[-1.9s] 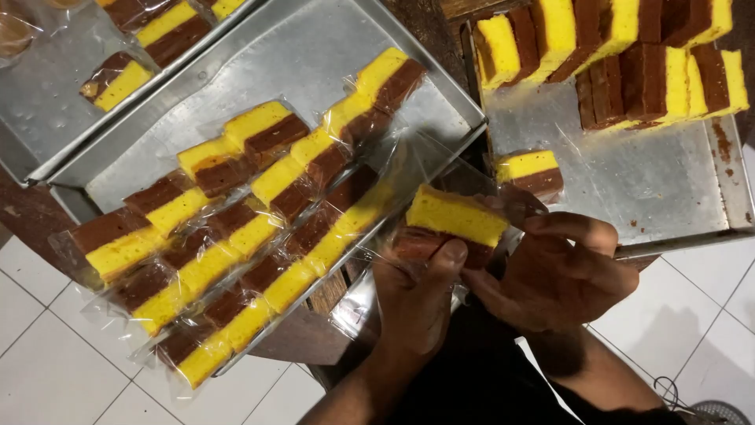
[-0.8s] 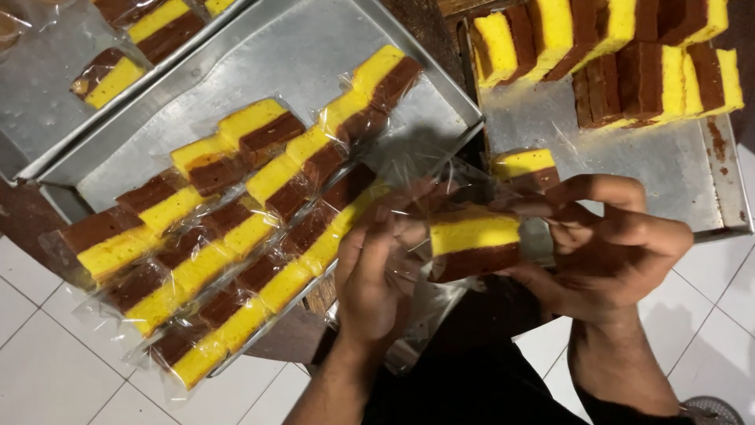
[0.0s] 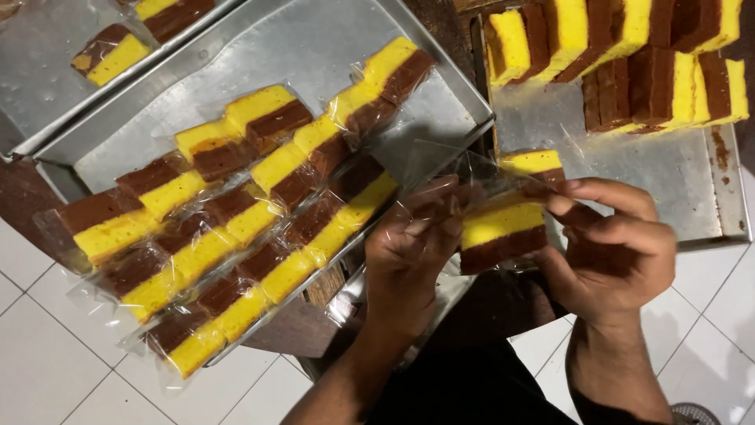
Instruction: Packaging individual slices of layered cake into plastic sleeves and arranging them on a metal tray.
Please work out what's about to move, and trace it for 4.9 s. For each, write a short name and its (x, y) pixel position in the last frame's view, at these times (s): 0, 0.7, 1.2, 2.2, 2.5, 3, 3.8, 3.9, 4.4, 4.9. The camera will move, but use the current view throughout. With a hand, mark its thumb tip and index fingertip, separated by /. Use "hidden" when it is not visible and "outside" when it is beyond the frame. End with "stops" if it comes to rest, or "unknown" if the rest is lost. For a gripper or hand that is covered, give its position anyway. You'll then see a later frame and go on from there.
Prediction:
yellow and brown cake slice: (501, 233) (491, 237) (484, 232) (464, 224) (508, 244) (522, 267) (505, 238) (506, 236) (510, 243) (497, 248)
clear plastic sleeve: (472, 209) (477, 216) (463, 214) (461, 210) (504, 239) (530, 271) (506, 236) (506, 234) (510, 243) (499, 239)
left hand: (459, 221)/(457, 190) (481, 237)/(468, 177) (481, 229)/(459, 183) (443, 218)/(437, 176) (453, 245)/(461, 210) (481, 246)/(487, 224) (484, 249)/(480, 231) (481, 242)/(476, 229) (504, 245)/(504, 226) (471, 236)/(477, 240)
right hand: (545, 240)/(592, 233) (498, 268)/(542, 211) (502, 262)/(547, 228) (510, 246)/(531, 240) (576, 227)/(596, 225) (585, 217)/(590, 210) (515, 248)/(552, 231) (515, 247)/(556, 228) (516, 264)/(572, 244) (504, 263)/(523, 237)

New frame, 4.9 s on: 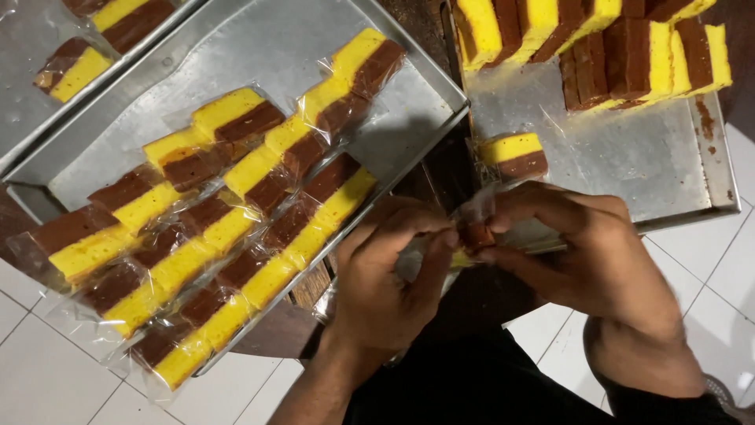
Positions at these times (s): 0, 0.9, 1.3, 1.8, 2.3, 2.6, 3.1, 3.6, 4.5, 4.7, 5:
yellow and brown cake slice: (472, 241) (470, 233) (468, 234) (460, 229) (365, 273) (375, 285) (431, 227) (416, 222) (418, 223) (419, 222) (419, 212)
clear plastic sleeve: (474, 231) (470, 232) (477, 232) (467, 229) (365, 276) (354, 287) (412, 231) (402, 228) (404, 228) (404, 227) (409, 217)
left hand: (441, 231)/(448, 234) (410, 228)/(410, 229) (415, 240)/(423, 237) (408, 230)/(415, 224) (301, 228)/(318, 232) (321, 224)/(335, 228) (323, 282)/(352, 306) (389, 276)/(377, 224) (389, 276)/(379, 225) (383, 272)/(380, 224) (351, 256)/(365, 233)
right hand: (484, 254)/(500, 227) (515, 224)/(507, 225) (540, 234)/(539, 233) (527, 225)/(522, 229) (463, 300)/(446, 253) (423, 304)/(398, 251) (465, 227)/(451, 198) (449, 209)/(432, 193) (448, 209)/(428, 186) (452, 208)/(428, 184) (459, 201)/(441, 178)

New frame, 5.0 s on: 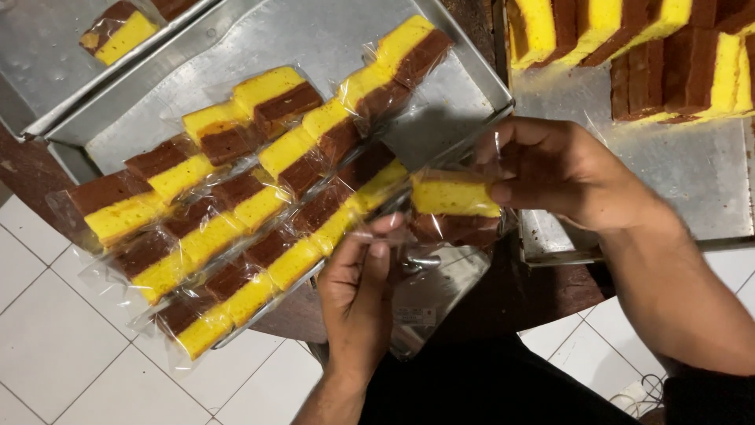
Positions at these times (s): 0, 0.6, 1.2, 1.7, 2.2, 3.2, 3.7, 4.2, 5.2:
yellow and brown cake slice: (455, 209) (465, 199) (476, 198) (443, 255) (469, 245) (464, 234) (474, 234) (503, 239) (519, 229)
clear plastic sleeve: (445, 213) (446, 202) (456, 209) (424, 269) (490, 270) (472, 238) (494, 231) (497, 229) (505, 222)
left hand: (383, 246)/(398, 224) (389, 243)/(394, 243) (372, 256)/(396, 255) (415, 221)/(470, 188) (456, 245)/(453, 209) (469, 236)/(451, 214) (480, 242)/(466, 211) (425, 221)/(468, 208) (477, 252)/(463, 214)
right hand: (497, 202)/(482, 176) (513, 199)/(514, 175) (513, 199)/(521, 177) (480, 260)/(495, 209) (622, 315)/(650, 229) (538, 261)/(524, 244) (496, 261)/(487, 209) (519, 264)/(528, 218) (517, 264)/(523, 208)

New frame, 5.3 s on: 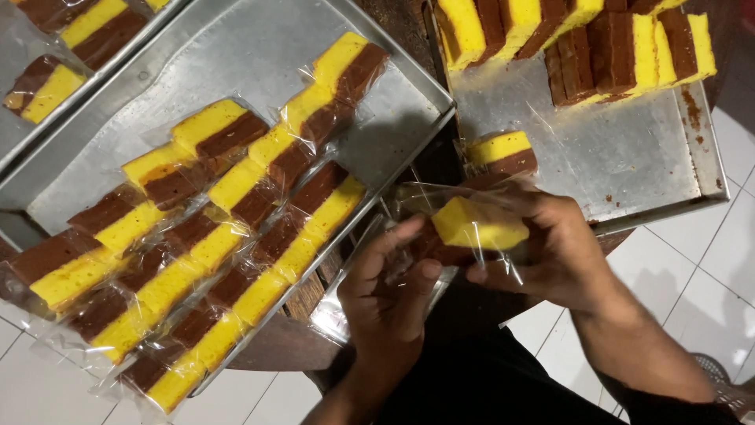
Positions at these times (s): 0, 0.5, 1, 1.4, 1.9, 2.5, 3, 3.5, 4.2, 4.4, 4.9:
yellow and brown cake slice: (474, 233) (473, 224) (477, 230) (472, 247) (465, 237) (451, 243) (447, 250) (440, 240) (431, 241) (399, 221) (421, 251)
clear plastic sleeve: (462, 230) (461, 224) (474, 233) (474, 248) (450, 225) (457, 235) (457, 248) (455, 232) (444, 240) (406, 221) (431, 263)
left hand: (435, 263)/(419, 224) (405, 264)/(403, 224) (417, 269)/(406, 231) (419, 272)/(418, 245) (440, 272)/(405, 228) (476, 274)/(435, 231) (479, 277)/(444, 217) (464, 283)/(409, 230) (455, 273)/(460, 253) (408, 262)/(410, 239) (388, 248)/(436, 233)
right hand: (470, 274)/(467, 203) (470, 262)/(460, 231) (469, 231)/(445, 214) (459, 295)/(440, 231) (471, 258)/(460, 246) (469, 255)/(439, 205) (470, 270)/(445, 220) (462, 255)/(437, 216) (445, 265)/(400, 194) (432, 269)/(409, 231) (512, 282)/(493, 278)

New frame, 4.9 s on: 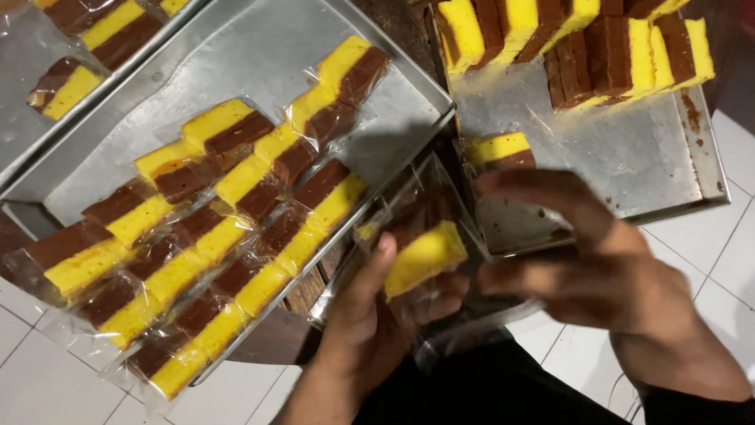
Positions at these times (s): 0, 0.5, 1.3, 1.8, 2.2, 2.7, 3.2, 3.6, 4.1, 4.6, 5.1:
yellow and brown cake slice: (421, 246) (439, 254) (421, 244) (429, 247) (453, 240) (444, 229) (437, 238) (446, 240) (464, 245) (448, 240) (461, 227)
clear plastic sleeve: (431, 257) (431, 255) (432, 246) (425, 247) (448, 238) (448, 211) (439, 217) (451, 231) (485, 236) (480, 221) (490, 207)
left hand: (389, 241)/(437, 229) (415, 309)/(379, 246) (401, 262)/(393, 263) (397, 263)/(367, 224) (453, 276)/(405, 255) (436, 255)/(409, 244) (413, 244)/(395, 234) (416, 248)/(412, 253) (450, 253)/(434, 261) (441, 254)/(407, 223) (420, 249)/(415, 241)
right hand: (509, 275)/(489, 269) (467, 249)/(466, 235) (447, 249)/(459, 232) (465, 225)/(462, 221) (468, 195)/(480, 207) (501, 189)/(499, 198) (490, 207)/(488, 218) (480, 246)/(482, 203) (514, 234)/(505, 182) (466, 253)/(464, 214) (477, 232)/(495, 209)

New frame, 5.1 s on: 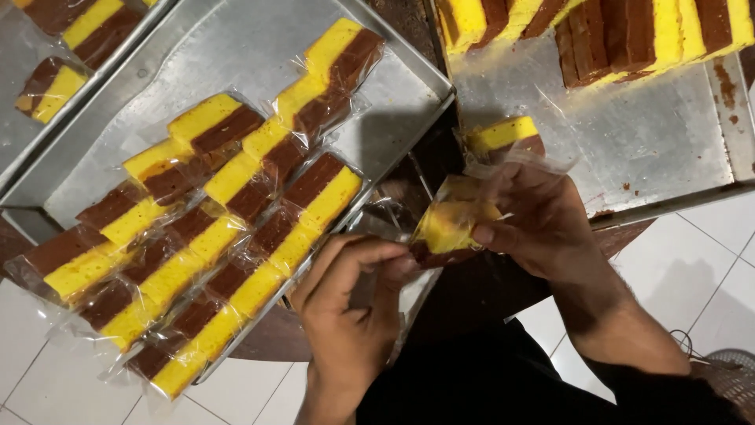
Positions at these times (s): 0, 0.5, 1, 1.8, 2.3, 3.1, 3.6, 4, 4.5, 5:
yellow and brown cake slice: (454, 229) (471, 212) (464, 204) (387, 247) (526, 175) (518, 145) stops
clear plastic sleeve: (481, 210) (492, 205) (477, 232) (392, 258) (521, 192) (515, 167) (517, 157) stops
left hand: (410, 255)/(404, 246) (384, 270)/(365, 224) (433, 239)/(430, 207) (390, 276)/(374, 231) (511, 197)/(494, 142) (492, 244)/(426, 174) (471, 240)/(443, 187) (472, 243)/(472, 199) (471, 241)/(476, 203) (468, 246)/(466, 202)
right hand: (472, 233)/(491, 209) (519, 253)/(503, 202) (517, 241)/(518, 223) (467, 265)/(476, 251) (548, 230)/(560, 232) (550, 218)/(569, 204) (488, 242)/(501, 223) (492, 236)/(500, 221) (488, 241)/(494, 207) (490, 235)/(488, 206)

